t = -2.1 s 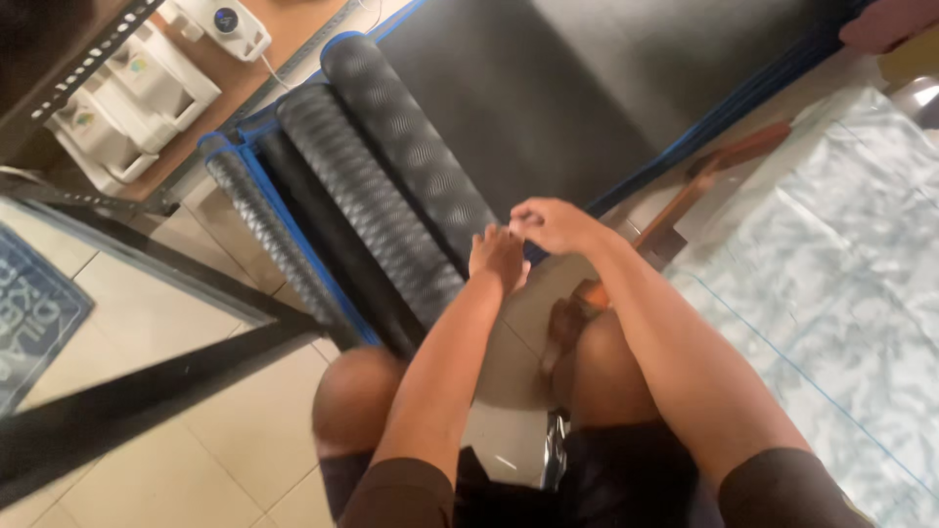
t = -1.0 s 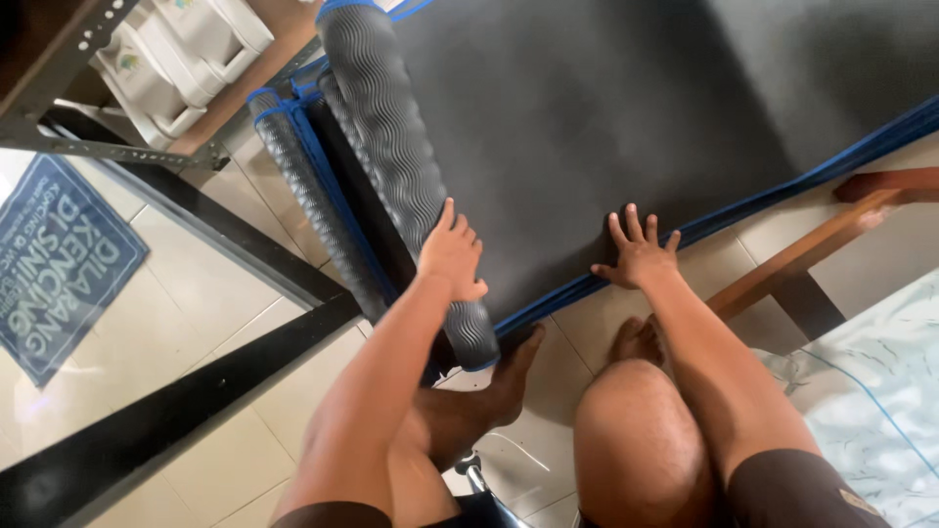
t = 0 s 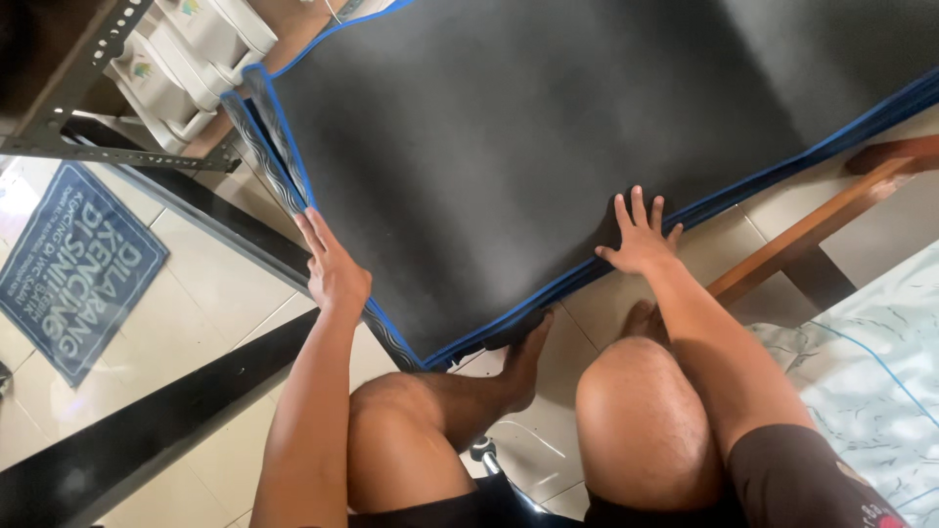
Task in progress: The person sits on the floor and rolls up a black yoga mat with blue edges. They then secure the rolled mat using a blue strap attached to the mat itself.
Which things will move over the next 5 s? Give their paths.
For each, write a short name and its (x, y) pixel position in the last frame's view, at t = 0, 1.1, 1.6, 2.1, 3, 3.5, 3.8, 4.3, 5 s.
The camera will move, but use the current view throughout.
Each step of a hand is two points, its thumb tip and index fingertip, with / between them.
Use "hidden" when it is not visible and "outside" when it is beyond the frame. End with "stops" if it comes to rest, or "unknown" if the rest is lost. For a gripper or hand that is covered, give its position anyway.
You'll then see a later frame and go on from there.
black yoga mat with blue edges: (572, 139) (557, 117) outside outside outside outside outside outside outside
left hand: (352, 280)/(308, 213) (328, 218)/(345, 253) (577, 232)/(559, 272) outside outside outside (874, 420)/outside (924, 452)/outside outside/(913, 411)
right hand: (598, 251)/(621, 200) (870, 59)/(917, 42) outside outside outside outside outside outside outside

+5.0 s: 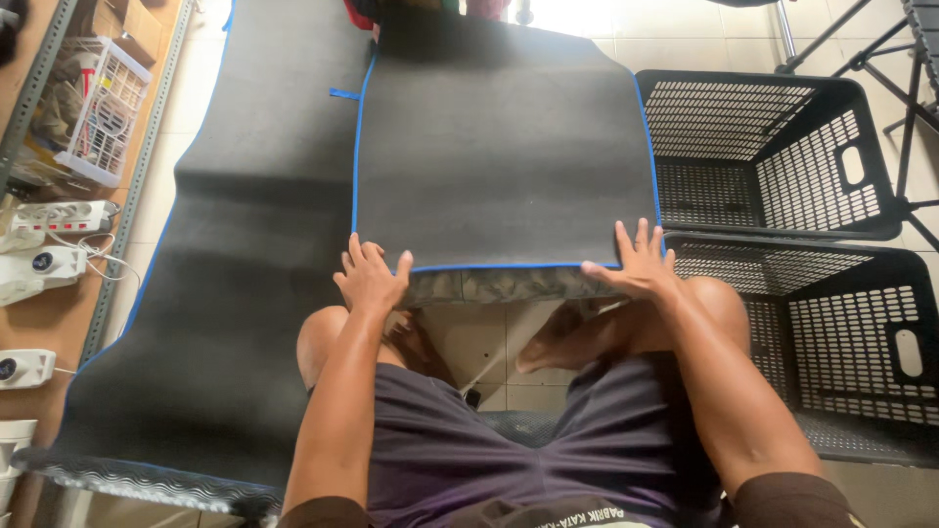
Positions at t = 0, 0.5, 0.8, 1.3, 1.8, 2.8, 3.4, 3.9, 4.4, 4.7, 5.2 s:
black yoga mat with blue edges: (502, 151) (505, 150) (509, 163) (510, 169) (510, 164) (509, 163) (510, 161) (509, 160) stops
left hand: (409, 256)/(380, 257) (431, 269)/(354, 224) (437, 280)/(368, 237) (432, 277)/(403, 242) (431, 276)/(431, 272) (430, 273)/(427, 270) (428, 281)/(422, 278) (432, 276)/(424, 267) (430, 267)/(423, 265) (431, 263)/(423, 264) (431, 260)/(417, 269)
right hand: (584, 269)/(620, 228) (601, 254)/(675, 206) (600, 259)/(651, 221) (605, 261)/(623, 230) (612, 269)/(611, 261) (606, 258)/(609, 263) (605, 265)/(603, 263) (597, 281)/(604, 268) (597, 273)/(603, 264) (600, 271)/(602, 263) (600, 263)/(602, 262)

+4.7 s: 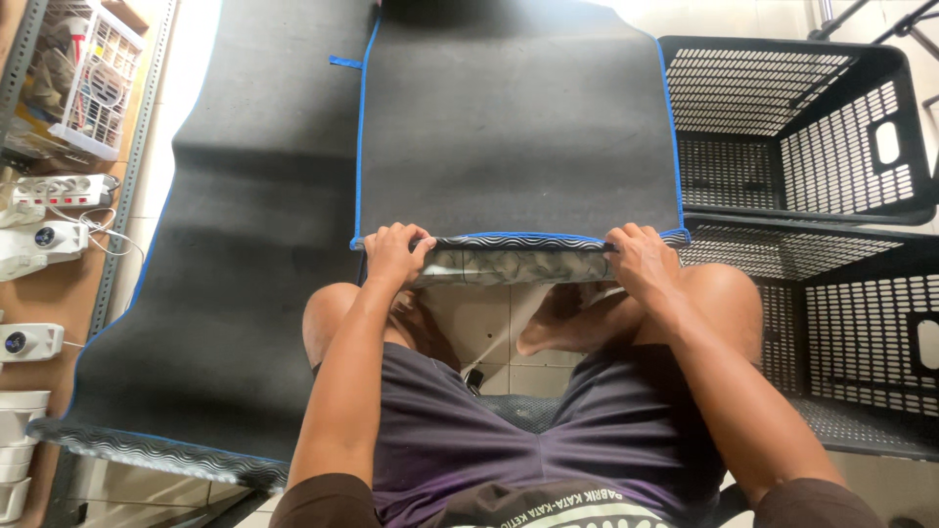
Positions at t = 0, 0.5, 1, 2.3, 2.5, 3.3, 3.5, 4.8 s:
black yoga mat with blue edges: (516, 126) (517, 125) (518, 118) (513, 123) (517, 116) (520, 109) (520, 106) (517, 117)
left hand: (432, 243)/(425, 243) (432, 240)/(419, 248) (436, 244)/(402, 237) (437, 248)/(382, 228) (438, 245)/(382, 225) (437, 234)/(413, 239) (445, 241)/(415, 240) (441, 221)/(416, 230)
right hand: (610, 255)/(613, 247) (611, 246)/(613, 246) (605, 239)/(614, 238) (598, 240)/(617, 245) (585, 255)/(619, 242) (594, 234)/(616, 225) (594, 232)/(616, 225) (581, 229)/(615, 224)

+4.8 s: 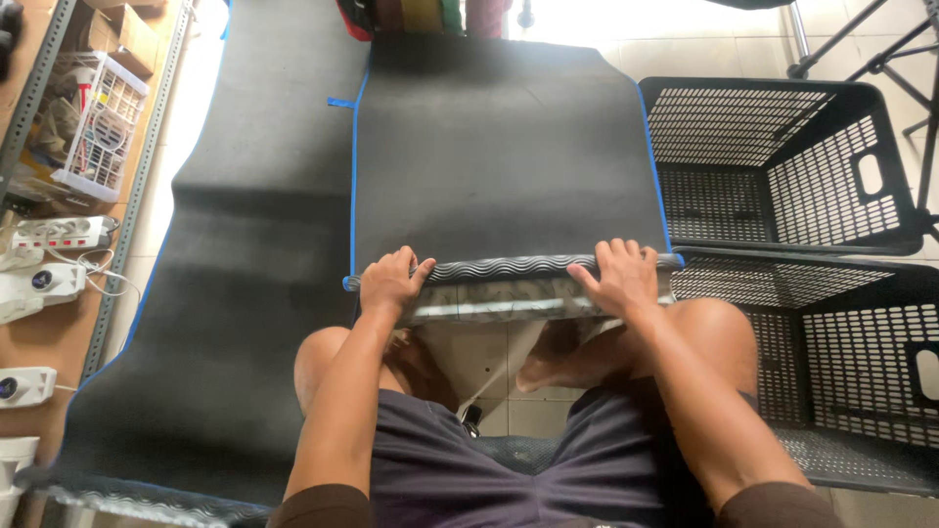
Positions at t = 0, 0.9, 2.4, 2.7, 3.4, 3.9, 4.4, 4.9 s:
left hand: (433, 263)/(408, 271) (435, 267)/(411, 277) (452, 280)/(421, 271) (459, 263)/(421, 265) (457, 277)/(416, 268) (458, 271)/(421, 268) (463, 295)/(421, 279) (459, 289)/(428, 269)
right hand: (571, 268)/(604, 262) (561, 286)/(601, 272) (565, 268)/(587, 252) (569, 280)/(593, 268) (563, 291)/(592, 269) (563, 291)/(590, 266) (562, 266)/(586, 259) (564, 276)/(589, 260)

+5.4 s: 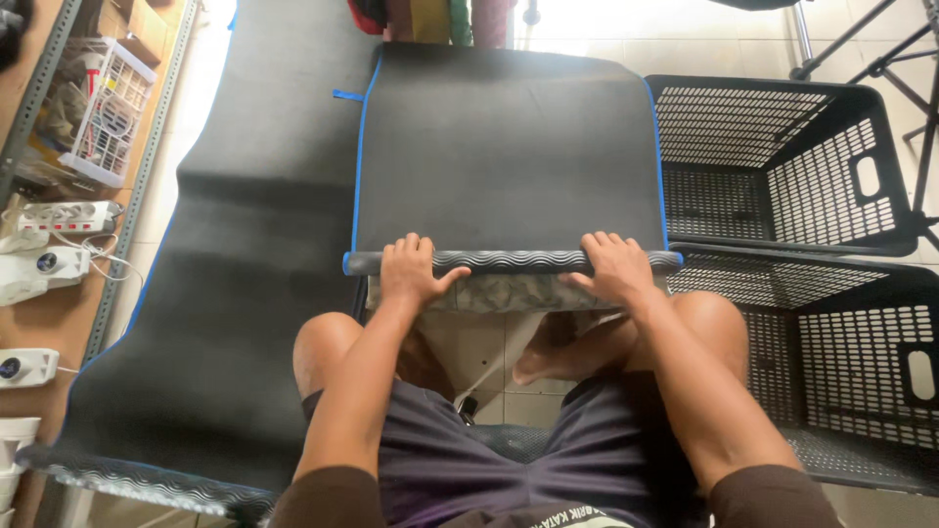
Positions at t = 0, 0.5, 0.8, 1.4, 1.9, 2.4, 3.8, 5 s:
left hand: (466, 270)/(427, 254) (464, 255)/(426, 253) (461, 273)/(428, 257) (469, 274)/(427, 259) (465, 265)/(429, 255) (470, 276)/(431, 251) (474, 270)/(433, 257) (467, 291)/(432, 264)
right hand: (567, 280)/(587, 251) (561, 271)/(581, 245) (563, 261)/(579, 243) (562, 274)/(586, 248) (560, 279)/(581, 248) (557, 279)/(582, 251) (556, 272)/(586, 255) (555, 289)/(589, 262)

